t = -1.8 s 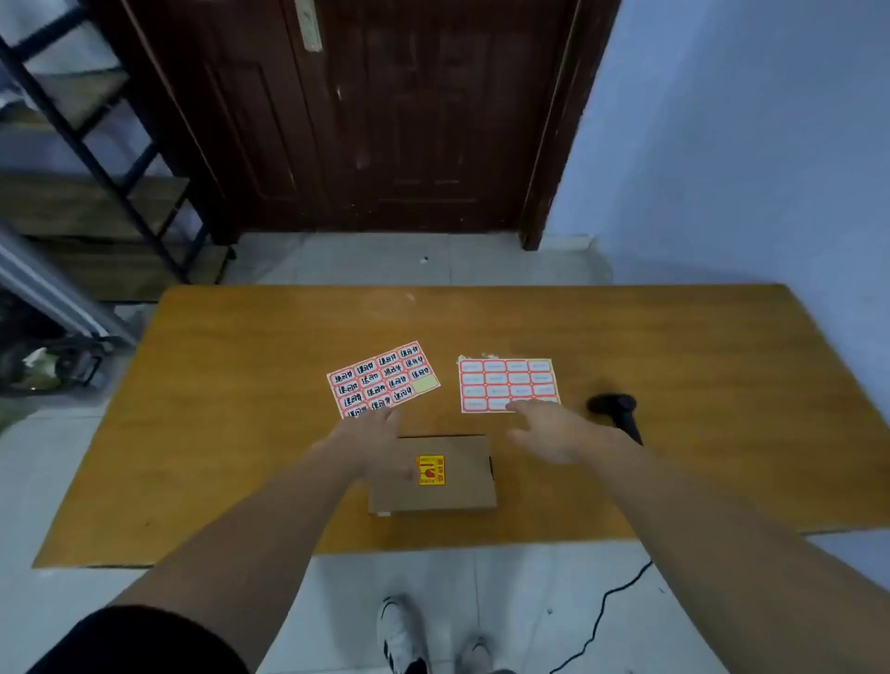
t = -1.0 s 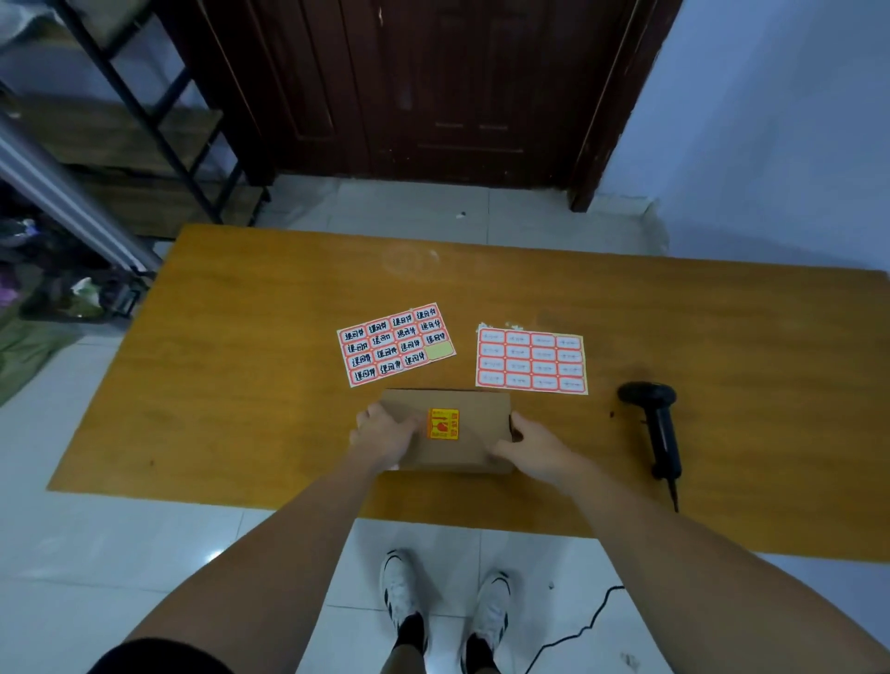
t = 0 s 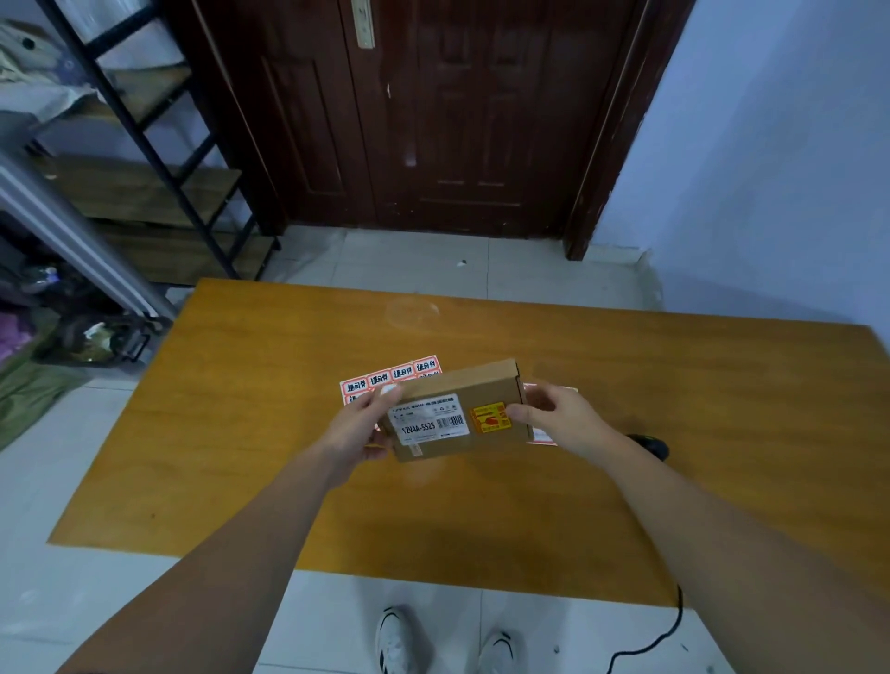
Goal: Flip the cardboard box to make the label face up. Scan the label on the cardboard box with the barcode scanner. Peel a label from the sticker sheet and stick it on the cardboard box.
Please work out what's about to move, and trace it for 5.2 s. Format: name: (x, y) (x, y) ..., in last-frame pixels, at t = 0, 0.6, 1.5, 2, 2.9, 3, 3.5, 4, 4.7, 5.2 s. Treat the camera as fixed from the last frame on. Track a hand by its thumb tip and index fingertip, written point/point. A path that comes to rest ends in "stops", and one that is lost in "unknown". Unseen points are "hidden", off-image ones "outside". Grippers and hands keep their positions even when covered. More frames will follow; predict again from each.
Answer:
cardboard box: (456, 410) (474, 443) (479, 478) (480, 477) (487, 484) stops
black barcode scanner: (651, 449) (651, 449) (634, 454) (648, 466) (525, 504) (524, 503) (535, 495) (652, 485) (645, 502) (649, 495)
left hand: (398, 388)/(403, 400) (417, 412)/(411, 419) (424, 466)/(411, 455) (438, 486)/(412, 463) (461, 511)/(420, 473) (461, 511)/(417, 473) (460, 510)/(419, 473) (461, 510)/(419, 478) (463, 502)/(439, 475) (456, 488)/(428, 462)
right hand: (505, 403)/(513, 398) (526, 436)/(528, 436) (614, 455)/(626, 443) (632, 481)/(645, 483) (511, 508)/(516, 527) (509, 506)/(513, 526) (514, 489)/(522, 505) (634, 479)/(638, 488) (630, 470)/(680, 462) (520, 492)/(536, 480)

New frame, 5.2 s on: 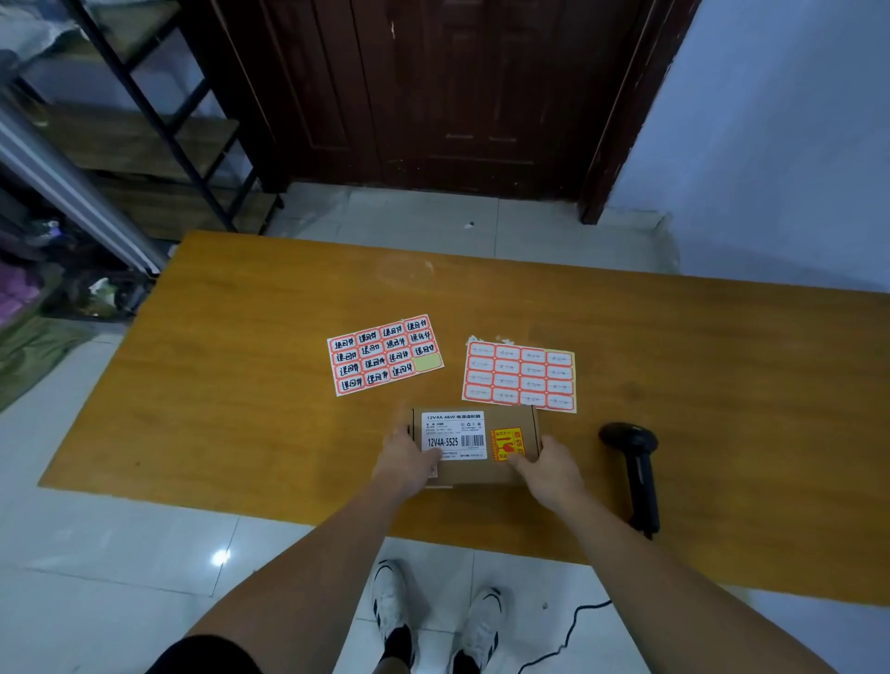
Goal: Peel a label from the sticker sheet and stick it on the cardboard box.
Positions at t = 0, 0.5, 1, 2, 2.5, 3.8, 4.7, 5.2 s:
cardboard box: (476, 445) (402, 433) (395, 437) stops
small red-bordered sticker with black writing: (402, 370) (402, 370) (402, 370) (402, 370) (402, 362) (413, 401) stops
left hand: (440, 448)/(414, 422) (368, 442)/(340, 428) (355, 385)/(356, 368) (376, 374)/(386, 348) (378, 375)/(387, 350) (411, 393)/(397, 401) (408, 392)/(393, 390) (416, 404)/(395, 397)
right hand: (506, 454)/(523, 443) (436, 441)/(455, 422) (409, 365)/(423, 356) (409, 364)/(416, 361) (414, 354)/(414, 348) (422, 396)/(425, 393) (417, 393)/(438, 384) (411, 401)/(447, 396)

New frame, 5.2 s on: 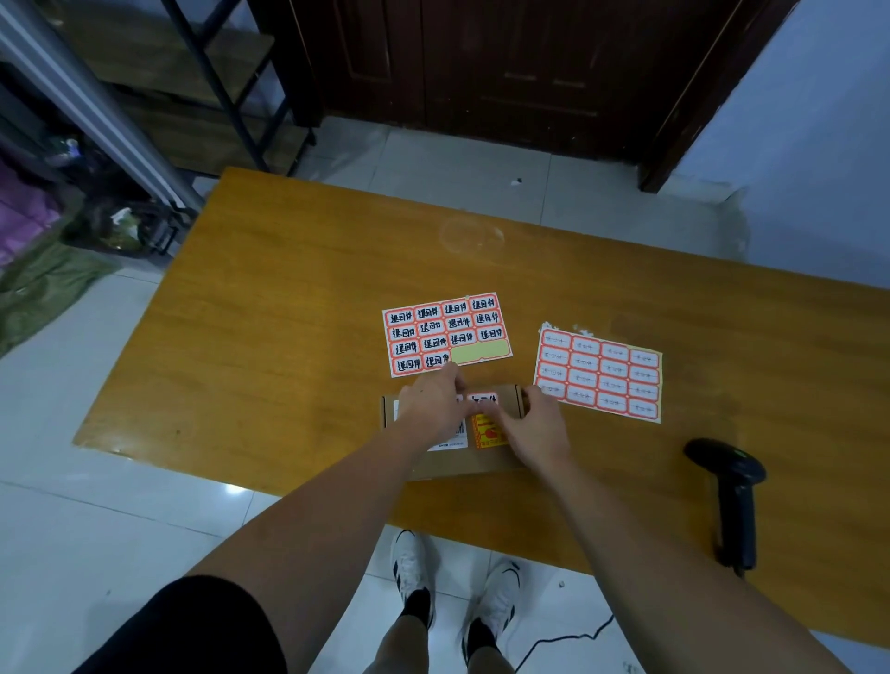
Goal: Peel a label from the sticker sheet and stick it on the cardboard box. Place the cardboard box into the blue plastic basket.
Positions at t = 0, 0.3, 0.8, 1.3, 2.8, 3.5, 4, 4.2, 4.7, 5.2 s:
cardboard box: (456, 435) (454, 438) (448, 437) (447, 435) outside outside outside outside outside outside
small red-bordered sticker with black writing: (483, 399) (483, 402) outside stops
left hand: (487, 399)/(462, 388) (474, 390)/(466, 382) (414, 383)/(405, 355) (396, 411)/(375, 398) unknown
right hand: (481, 396)/(515, 390) (498, 388)/(512, 396) (517, 395)/(513, 406) (504, 424)/(500, 417) unknown

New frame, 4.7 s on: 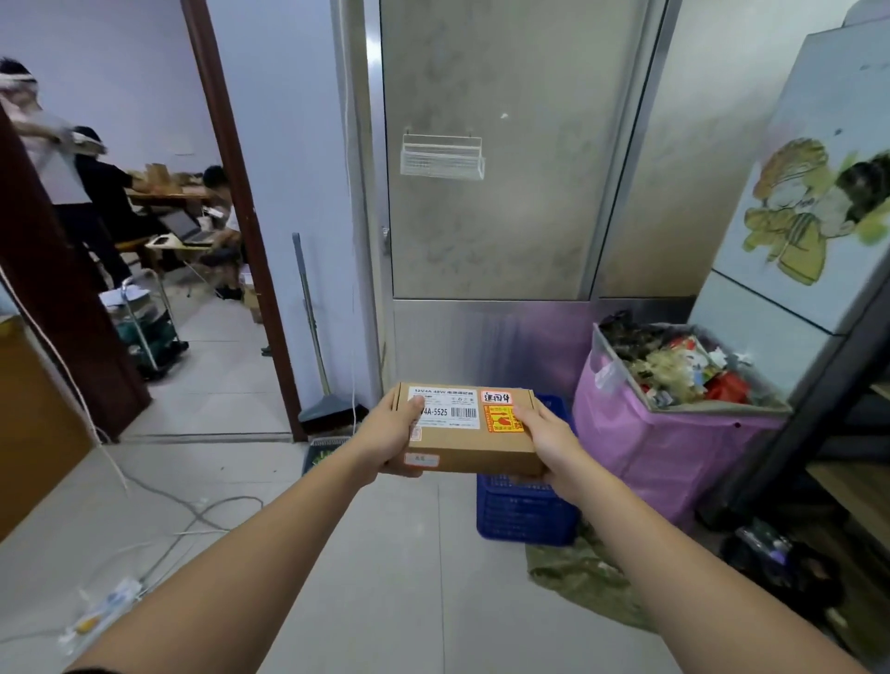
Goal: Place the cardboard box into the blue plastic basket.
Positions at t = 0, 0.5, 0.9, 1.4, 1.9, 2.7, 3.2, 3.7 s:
cardboard box: (466, 428) (412, 338) (439, 310) (468, 284) (489, 291) (521, 396) (511, 436) (506, 441)
left hand: (420, 399)/(423, 401) (381, 316)/(385, 321) (416, 290)/(419, 297) (450, 266)/(452, 271) (475, 274)/(473, 281) (505, 389)/(500, 394) (494, 434)/(491, 437) (492, 438)/(488, 440)
right hand: (515, 408)/(511, 406) (446, 324)/(445, 326) (467, 299)/(469, 300) (492, 277)/(493, 278) (509, 284)/(516, 296) (535, 396)/(542, 401) (523, 437)/(528, 441) (518, 442)/(523, 446)

